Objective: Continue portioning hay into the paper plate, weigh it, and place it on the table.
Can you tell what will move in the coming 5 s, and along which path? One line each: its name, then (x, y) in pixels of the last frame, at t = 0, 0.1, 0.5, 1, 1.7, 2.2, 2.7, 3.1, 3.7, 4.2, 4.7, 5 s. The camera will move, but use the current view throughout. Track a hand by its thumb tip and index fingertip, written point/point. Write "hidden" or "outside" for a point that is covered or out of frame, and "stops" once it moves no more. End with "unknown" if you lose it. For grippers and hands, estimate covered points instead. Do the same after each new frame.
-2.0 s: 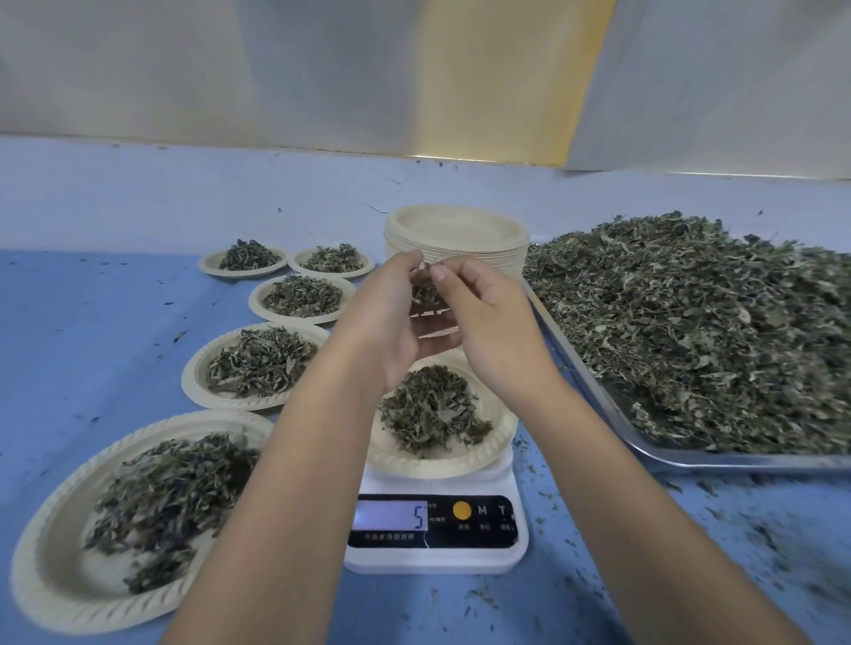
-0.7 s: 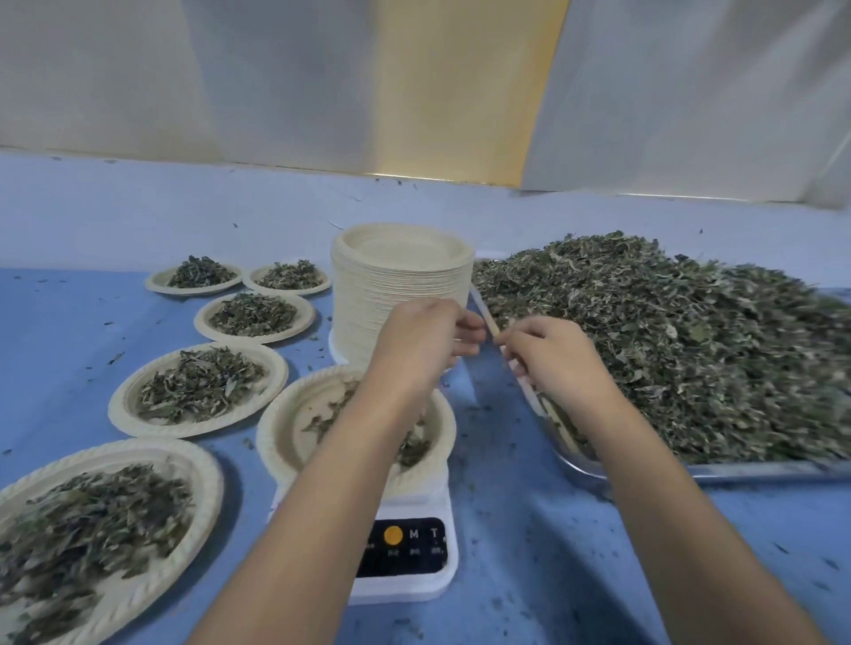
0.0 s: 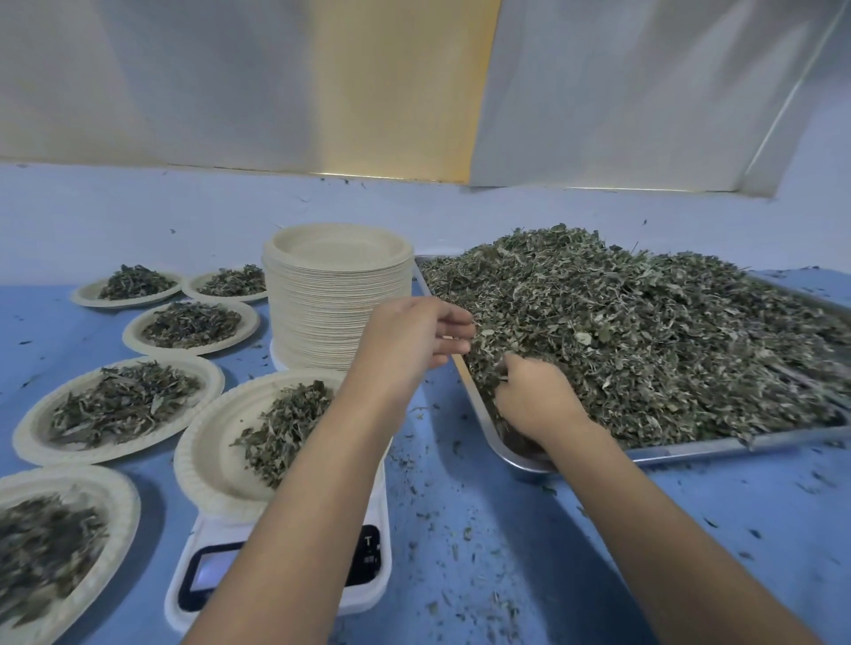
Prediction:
small bunch of hay: hidden hidden (496, 372) (511, 361) (531, 347) (358, 318) (284, 359) (268, 349) (286, 310) (279, 322) (272, 333) (203, 323)
left hand: (444, 308)/(477, 316) (443, 309)/(477, 317) (435, 309)/(468, 317) (430, 309)/(463, 317) (428, 332)/(449, 337) (279, 294)/(304, 294) (214, 299)/(247, 302) (213, 301)/(242, 300) (236, 299)/(268, 302) (271, 291)/(311, 315) (274, 292)/(287, 320) (201, 291)/(194, 306)
right hand: (505, 383)/(505, 370) (503, 374)/(484, 350) (494, 382)/(491, 353) (494, 357)/(500, 336) (517, 335)/(521, 319) (351, 307)/(358, 279) (271, 353)/(262, 346) (262, 327)/(248, 338) (280, 314)/(260, 310) (284, 325)/(268, 303) (266, 318)/(232, 339) (281, 361)/(271, 356)

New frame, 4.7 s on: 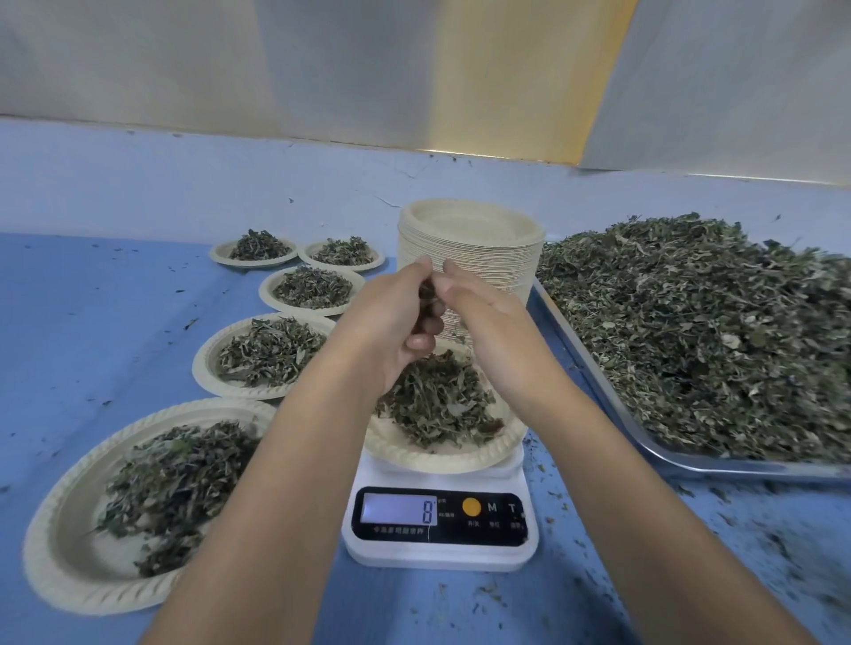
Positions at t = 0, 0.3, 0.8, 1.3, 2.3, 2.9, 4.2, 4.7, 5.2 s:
small bunch of hay: (425, 301) (365, 285) (371, 288) (421, 325) hidden (410, 298) (458, 279) (643, 319) hidden
left hand: (429, 261)/(443, 289) (362, 255)/(366, 268) (375, 258)/(383, 270) (407, 284)/(434, 281) (425, 248)/(456, 286) (387, 251)/(415, 283) (451, 246)/(464, 251) (640, 288)/(651, 278) (639, 286)/(689, 306)
right hand: (431, 285)/(403, 301) (432, 327)/(421, 322) (412, 387)/(424, 359) (446, 307)/(448, 297) (434, 293)/(426, 280) (457, 279)/(453, 269) (510, 275)/(485, 275) (672, 318)/(636, 304) (690, 325)/(661, 308)

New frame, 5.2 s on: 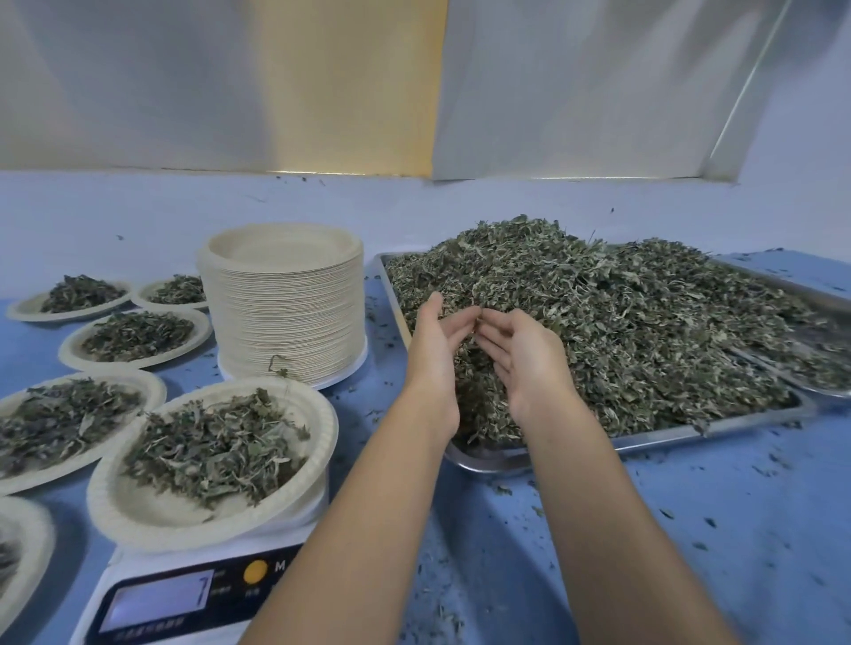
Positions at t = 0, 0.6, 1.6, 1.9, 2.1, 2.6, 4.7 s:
beige paper plate: (214, 460) (214, 460) (214, 460) (222, 462) (215, 451) (137, 438) hidden
left hand: (441, 295)/(489, 308) (405, 314)/(420, 319) (130, 382)/(165, 358) (141, 388)/(168, 373) (144, 392)/(161, 367) (94, 391)/(103, 356) unknown
right hand: (498, 325)/(477, 311) (426, 333)/(413, 311) (325, 372)/(297, 353) (321, 379)/(293, 358) (318, 373)/(291, 349) (217, 346)/(206, 319) (21, 340)/outside

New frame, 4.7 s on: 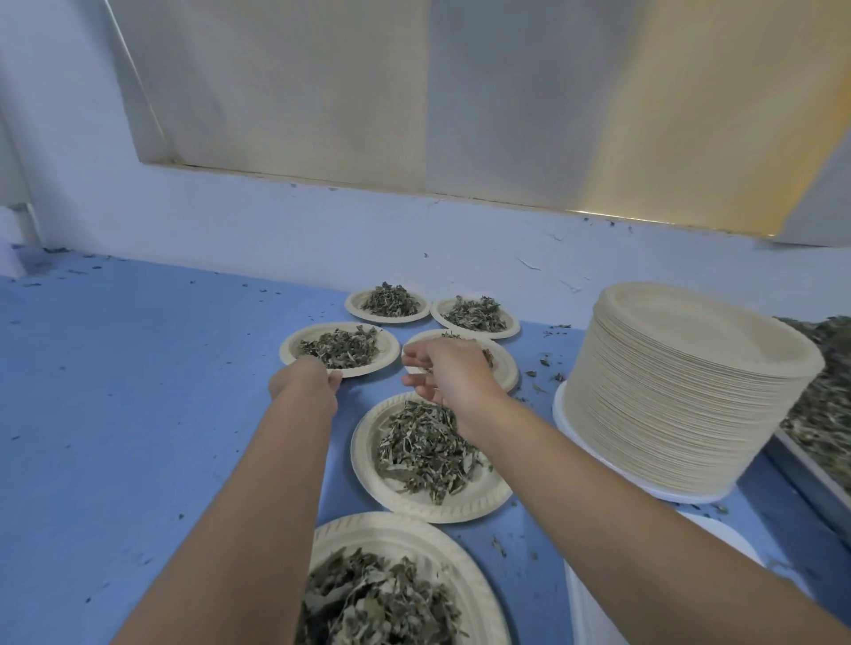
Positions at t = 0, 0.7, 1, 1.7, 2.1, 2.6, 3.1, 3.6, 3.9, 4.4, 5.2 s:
beige paper plate: (709, 328) (709, 328) (709, 328) (709, 328) (717, 329) (727, 325) (706, 314) (767, 420) (766, 524) (710, 600) (731, 616)
right hand: (419, 357)/(402, 350) (460, 363)/(440, 356) (510, 360)/(488, 354) (720, 345)/(680, 349) (724, 350)/(682, 346) (735, 342)/(689, 331) (689, 405)/(659, 367) outside outside/(848, 430) (791, 505)/(808, 564) (829, 493)/(815, 516)

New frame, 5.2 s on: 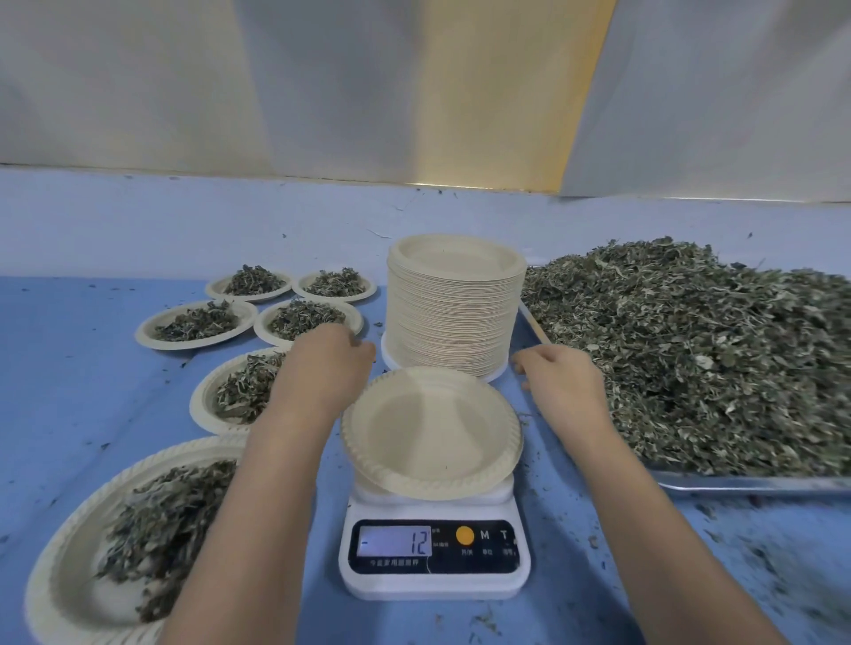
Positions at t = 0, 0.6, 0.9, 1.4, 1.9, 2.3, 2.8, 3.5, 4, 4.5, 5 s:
handful of hay: hidden hidden hidden hidden (617, 377) (623, 365) (595, 315) (410, 368) (411, 371) (362, 348) (395, 346)
left hand: (364, 343)/(353, 367) (583, 342)/(591, 362) (580, 347)/(591, 369) (571, 354)/(575, 379) (547, 354)/(573, 373) (542, 352)/(568, 366) (501, 334)/(520, 344) (405, 317)/(419, 330) (376, 320)/(399, 326) (353, 311)/(367, 317) (387, 311)/(405, 316)
right hand: (524, 353)/(527, 374) (584, 403)/(610, 371) (581, 380)/(580, 344) (586, 393)/(594, 385) (612, 375)/(614, 369) (627, 333)/(621, 340) (601, 277)/(582, 271) (375, 375)/(385, 332) (399, 391)/(422, 332) (428, 344)/(438, 326) (384, 353)/(391, 305)

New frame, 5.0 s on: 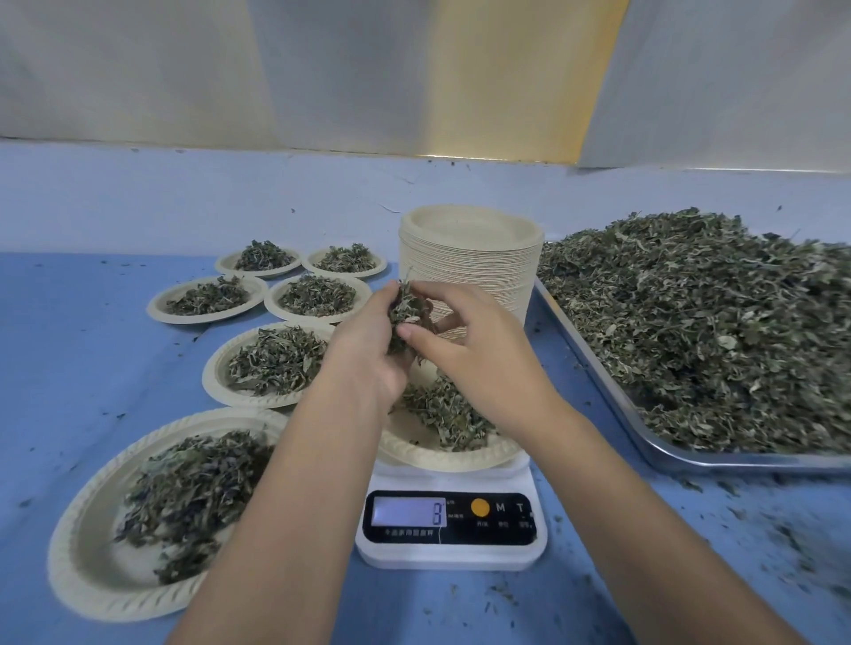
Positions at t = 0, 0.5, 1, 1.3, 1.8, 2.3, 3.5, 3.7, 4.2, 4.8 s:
handful of hay: (408, 317) (424, 324) (445, 309) (453, 318) (448, 399) stops
left hand: (400, 282)/(418, 287) (407, 288)/(431, 282) (379, 281)/(403, 275) (377, 281)/(404, 278) (384, 282)/(410, 278) (407, 270)/(434, 267) (414, 284)/(441, 284) (407, 268)/(445, 284) (425, 256)/(459, 280) (429, 259)/(463, 282)
right hand: (398, 323)/(404, 274) (414, 322)/(403, 295) (449, 300)/(444, 280) (458, 306)/(447, 287) (464, 318)/(437, 317) (440, 322)/(440, 297) (413, 321)/(416, 285) (402, 328)/(401, 304) (433, 341)/(409, 346) (472, 333)/(461, 354)

